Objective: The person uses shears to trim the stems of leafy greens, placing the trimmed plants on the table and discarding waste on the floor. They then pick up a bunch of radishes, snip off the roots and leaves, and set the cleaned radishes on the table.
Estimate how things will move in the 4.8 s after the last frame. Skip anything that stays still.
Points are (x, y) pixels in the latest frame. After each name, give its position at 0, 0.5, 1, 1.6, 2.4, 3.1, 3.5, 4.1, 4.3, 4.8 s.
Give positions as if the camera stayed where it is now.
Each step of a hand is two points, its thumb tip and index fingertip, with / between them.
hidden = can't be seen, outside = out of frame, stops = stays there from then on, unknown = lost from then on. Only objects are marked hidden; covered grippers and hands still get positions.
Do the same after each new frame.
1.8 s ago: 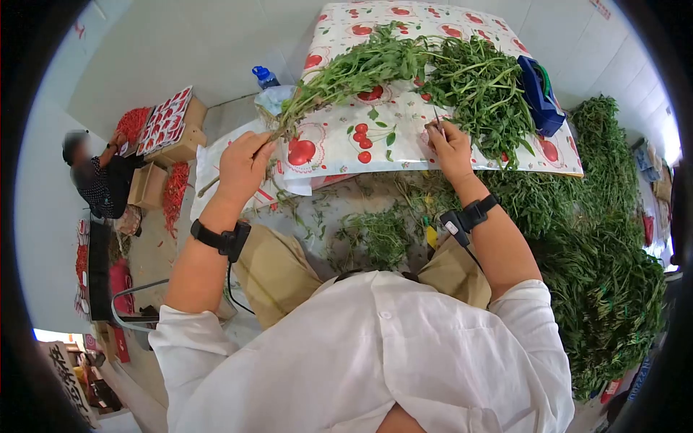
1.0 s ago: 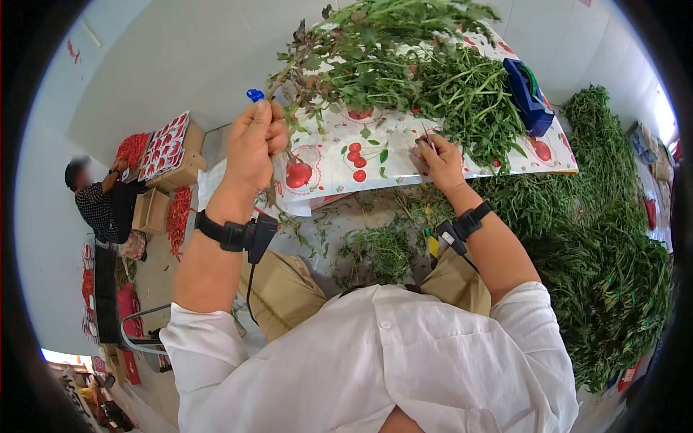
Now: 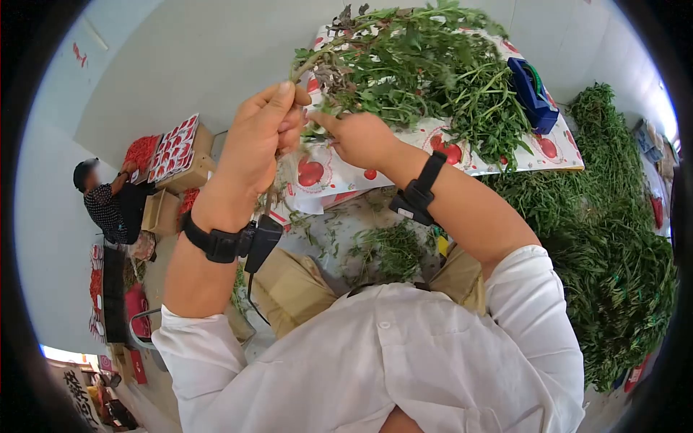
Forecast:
small metal shears: (406, 141) (398, 137) (391, 132) (398, 123) (374, 125) (393, 141) (394, 142) (395, 140) (396, 141) (411, 139)
bushy weed with brown stalk: (374, 38) (260, 53) (283, 62) (308, 103) (147, 170) (214, 299) (190, 166) (249, 160) stops
long-stemmed water spinach plant: (374, 103) (357, 137) (360, 134) (360, 134) (360, 134) (360, 134) (360, 134) (360, 134) (360, 134) (385, 114)
left hand: (287, 82)/(306, 103) (173, 71)/(199, 73) (176, 109)/(192, 104) (199, 155)/(205, 151) (93, 187)/(98, 195) (151, 262)/(151, 259) (136, 201)/(129, 190) (242, 231)/(241, 219) (271, 200)/(273, 188) (378, 141)/(369, 129)
right hand: (341, 141)/(319, 114) (375, 151)/(376, 148) (385, 123)/(381, 127) (394, 110)/(383, 111) (370, 136)/(365, 130) (389, 145)/(387, 136) (388, 144)/(386, 136) (389, 141)/(388, 134) (391, 146)/(387, 141) (417, 146)/(406, 148)

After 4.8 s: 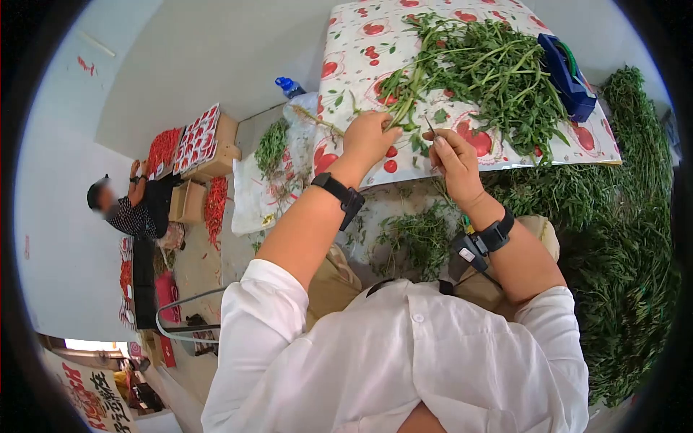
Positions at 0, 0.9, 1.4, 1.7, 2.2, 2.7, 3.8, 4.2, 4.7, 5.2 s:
small metal shears: (432, 130) (469, 123) (476, 124) (488, 121) (483, 121) (483, 119) (487, 92) (480, 89) (484, 66) (456, 89)
long-stemmed water spinach plant: (404, 100) (386, 105) (398, 95) (402, 79) (331, 11) (323, 7) (391, 88) (385, 94) (394, 95) (399, 80)
left hand: (396, 130)/(387, 117) (335, 129)/(338, 119) (365, 132)/(363, 109) (365, 102)/(357, 100) (282, 30)/(280, 31) (272, 32)/(273, 31) (342, 128)/(346, 124) (335, 141)/(332, 140) (345, 141)/(338, 142) (357, 120)/(347, 129)
right hand: (438, 139)/(426, 140) (475, 115)/(455, 117) (482, 114)/(464, 117) (493, 115)/(475, 120) (487, 115)/(470, 121) (489, 116)/(470, 120) (493, 87)/(472, 89) (486, 82)/(468, 84) (486, 67)/(472, 74) (461, 92)/(446, 100)

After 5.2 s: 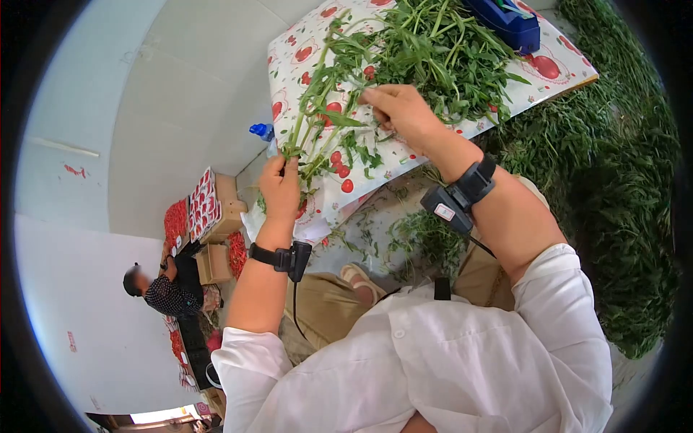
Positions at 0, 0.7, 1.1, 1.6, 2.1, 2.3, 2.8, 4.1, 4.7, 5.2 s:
small metal shears: (363, 90) (355, 107) (355, 106) (369, 96) (365, 91) (364, 94) (354, 123) (340, 128) (351, 125) (349, 126)
long-stemmed water spinach plant: (319, 103) (327, 106) (338, 116) (324, 103) (317, 107) (322, 114) (312, 107) (324, 106) (334, 107) (334, 111)
left hand: (294, 159)/(290, 169) (304, 159)/(303, 148) (314, 163)/(316, 150) (302, 143)/(301, 146) (293, 149)/(297, 149) (296, 155)/(302, 157) (297, 141)/(297, 137) (305, 140)/(308, 141) (318, 135)/(307, 140) (322, 135)/(305, 144)
right hand: (366, 91)/(359, 104) (358, 105)/(355, 121) (359, 105)/(366, 123) (370, 95)/(366, 111) (369, 93)/(363, 110) (368, 93)/(362, 110) (357, 118)/(356, 135) (342, 131)/(345, 146) (353, 124)/(347, 138) (351, 124)/(348, 138)

